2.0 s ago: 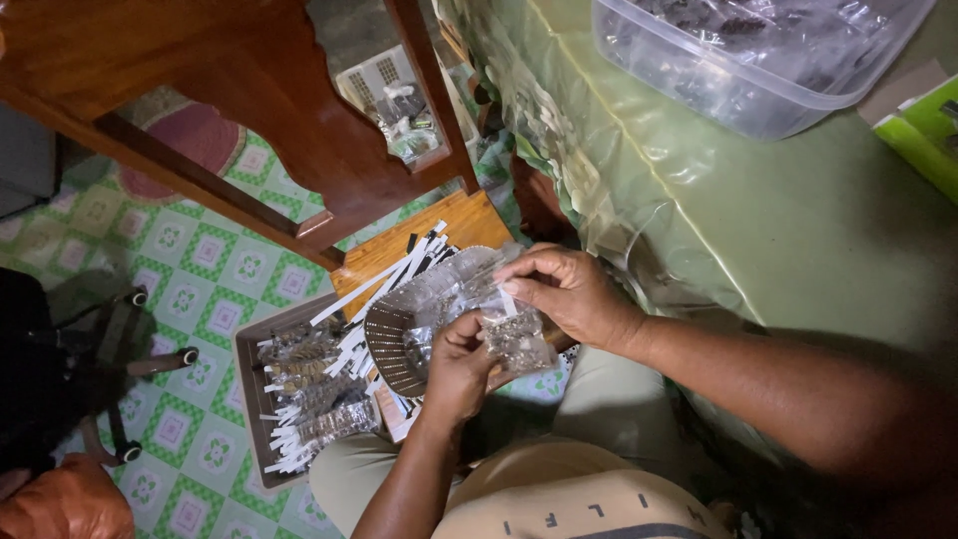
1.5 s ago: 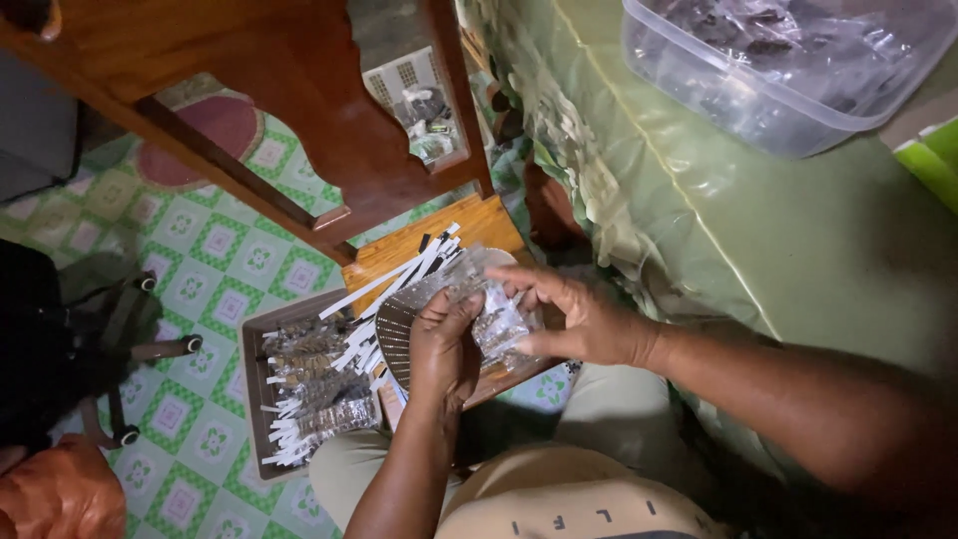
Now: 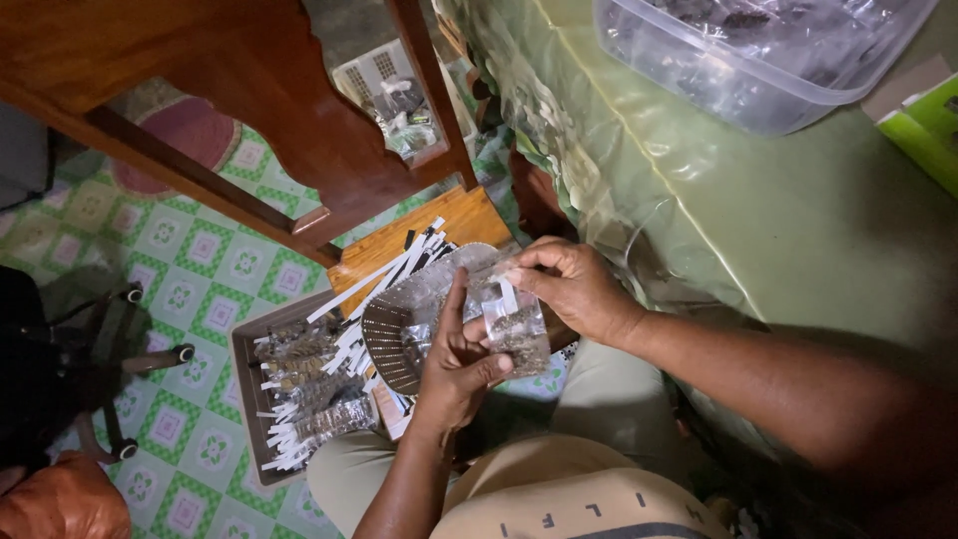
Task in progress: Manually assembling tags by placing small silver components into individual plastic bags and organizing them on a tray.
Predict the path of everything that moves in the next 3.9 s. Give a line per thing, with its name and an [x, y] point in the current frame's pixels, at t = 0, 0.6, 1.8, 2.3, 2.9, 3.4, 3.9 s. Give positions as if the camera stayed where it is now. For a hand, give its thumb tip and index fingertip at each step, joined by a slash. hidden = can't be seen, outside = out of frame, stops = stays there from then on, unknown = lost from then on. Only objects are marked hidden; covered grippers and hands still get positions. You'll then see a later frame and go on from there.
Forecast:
strip of stapled clear packets: [512, 320] [513, 320] [503, 327] [483, 324] [527, 324] [488, 307] [468, 361]
left hand: [515, 368]/[462, 274] [513, 358]/[461, 276] [508, 323]/[495, 293] [467, 304]/[452, 275] [556, 383]/[566, 368] [473, 392]/[488, 360] [414, 366]/[420, 354]
right hand: [507, 277]/[508, 270] [504, 279]/[504, 272] [501, 299]/[476, 248] [502, 369]/[463, 264] [520, 281]/[498, 238] [508, 328]/[488, 242] [526, 374]/[489, 290]

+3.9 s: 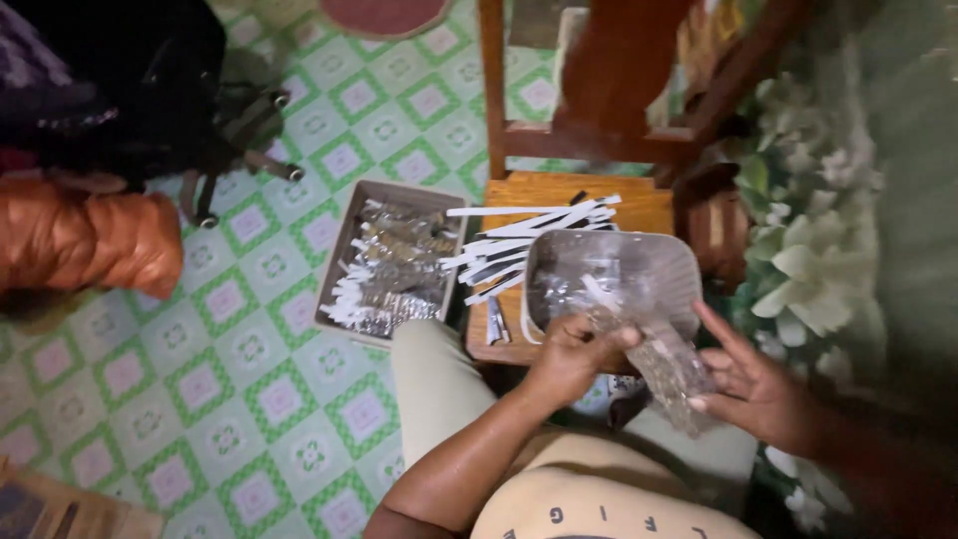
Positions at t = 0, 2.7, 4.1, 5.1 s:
strip of stapled clear packets: [662, 359] [394, 290] stops
long white paper strip: [512, 210] [512, 210] [520, 206] [776, 289]
left hand: [636, 335]/[640, 326] [442, 288]/[444, 281] [471, 194]/[474, 192] [779, 296]/[802, 256]
right hand: [696, 405]/[702, 307] [860, 323]/[875, 286] [868, 342]/[863, 291] [834, 344]/[834, 320]

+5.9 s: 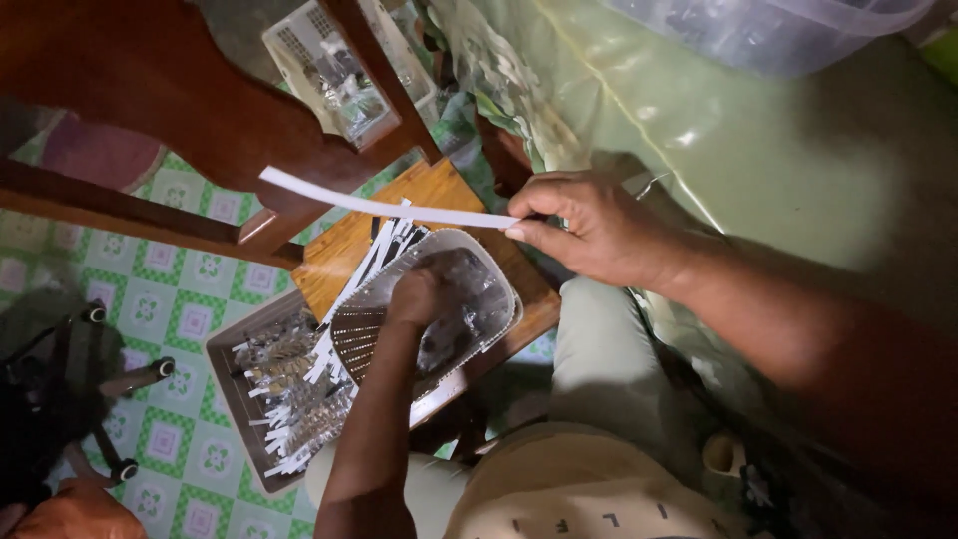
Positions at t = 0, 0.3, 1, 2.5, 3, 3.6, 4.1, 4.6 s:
long white paper strip: [412, 213] [420, 226] [418, 227] [413, 223] [416, 183] [438, 170] [399, 223] [406, 217]
small clear plastic packet: hidden hidden hidden hidden [379, 322] [436, 306] [478, 294] [482, 288]
left hand: [454, 283]/[450, 277] [462, 287]/[449, 290] [465, 262]/[460, 264] [400, 332]/[405, 321] [389, 326]/[393, 315] [432, 289]/[433, 280] [461, 283]/[470, 267] [464, 290]/[463, 272]
right hand: [515, 229]/[510, 229] [517, 228]/[513, 228] [516, 224]/[515, 227] [520, 226]/[516, 225] [521, 221]/[496, 203] [501, 255]/[479, 247] [487, 294]/[476, 277] [492, 271]/[491, 270]

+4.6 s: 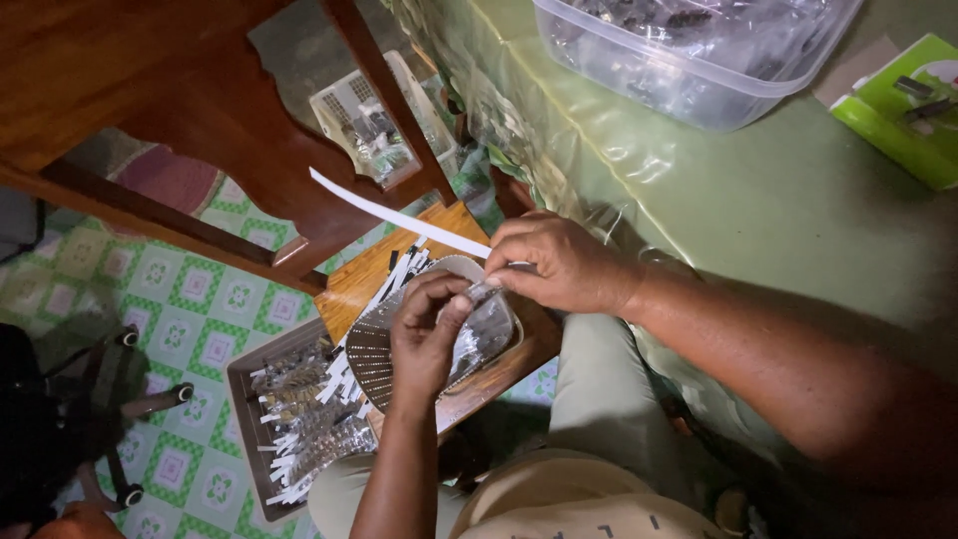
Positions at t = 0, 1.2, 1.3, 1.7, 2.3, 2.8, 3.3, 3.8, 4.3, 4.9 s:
long white paper strip: [419, 228] [479, 267] [477, 271] [482, 193] [457, 191] [451, 194] [449, 186] [307, 230] [330, 245] [341, 248]
small clear plastic packet: [481, 295] [425, 308] [436, 310] [477, 320] [524, 326] [537, 330] [532, 335] [480, 324] [491, 334] [490, 335]
left hand: [465, 297]/[466, 283] [430, 310]/[424, 316] [439, 320]/[434, 325] [479, 324]/[483, 324] [518, 332]/[514, 322] [529, 330]/[521, 328] [521, 332]/[517, 338] [466, 316]/[467, 316] [476, 324]/[475, 325] [479, 328]/[480, 332]
right hand: [489, 278]/[488, 277] [517, 254]/[508, 268] [515, 254]/[512, 264] [487, 273]/[488, 241] [498, 260]/[507, 270] [498, 258]/[504, 271] [493, 263]/[493, 270] [478, 316]/[470, 302] [498, 334]/[488, 320] [500, 328]/[492, 323]

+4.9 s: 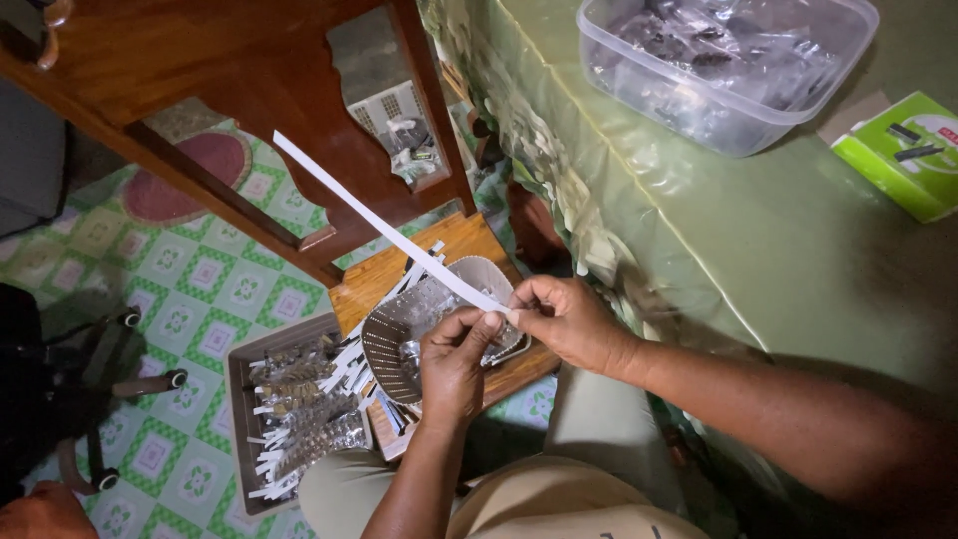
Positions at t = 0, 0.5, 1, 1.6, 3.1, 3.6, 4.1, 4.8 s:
long white paper strip: [382, 226] [418, 223] [393, 211] [405, 208] [379, 236] [355, 245] [344, 243] [343, 253]
small clear plastic packet: [507, 322] [512, 322] [508, 320] [517, 317] [507, 326] [490, 341] stops
metal stapler: [394, 415] [394, 415] [394, 415] [394, 415] [355, 352] [413, 339] [432, 342] [433, 342]
left hand: [498, 314]/[498, 318] [502, 315]/[500, 314] [500, 310]/[494, 313] [315, 340]/[313, 339] [337, 379]/[368, 343] [439, 356]/[437, 326] [468, 348]/[461, 320] [470, 347]/[461, 324]
right hand: [517, 317]/[509, 311] [521, 317]/[512, 314] [516, 318]/[510, 313] [516, 313]/[509, 302] [505, 326]/[506, 326] [501, 335]/[499, 333] stops

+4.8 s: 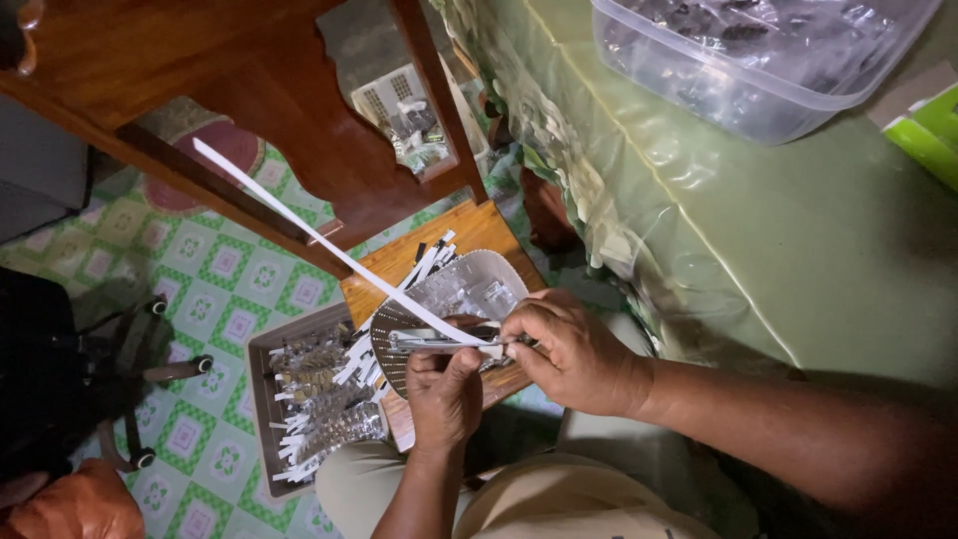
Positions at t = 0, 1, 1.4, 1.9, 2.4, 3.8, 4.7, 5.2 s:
long white paper strip: [341, 256] [316, 261] [340, 259] [400, 224] [398, 204] [388, 197] [381, 198] [378, 202]
small clear plastic packet: [504, 350] [511, 345] [508, 335] [524, 317] [528, 307] stops
metal stapler: [440, 343] [451, 347] [443, 339] [338, 350] [383, 407] hidden hidden hidden
small clear plastic packet: hidden hidden hidden hidden hidden hidden [434, 335] [458, 337]
left hand: [477, 353]/[467, 327] [485, 354]/[476, 336] [473, 345]/[467, 321] [365, 352]/[342, 338] [405, 400]/[396, 417] [444, 358]/[442, 337] [444, 337]/[441, 332] [454, 335]/[444, 328]
right hand: [512, 345]/[510, 340] [508, 356]/[507, 330] [516, 346]/[487, 303] [517, 327]/[505, 311] [520, 315]/[512, 296] [524, 304]/[514, 287] stops

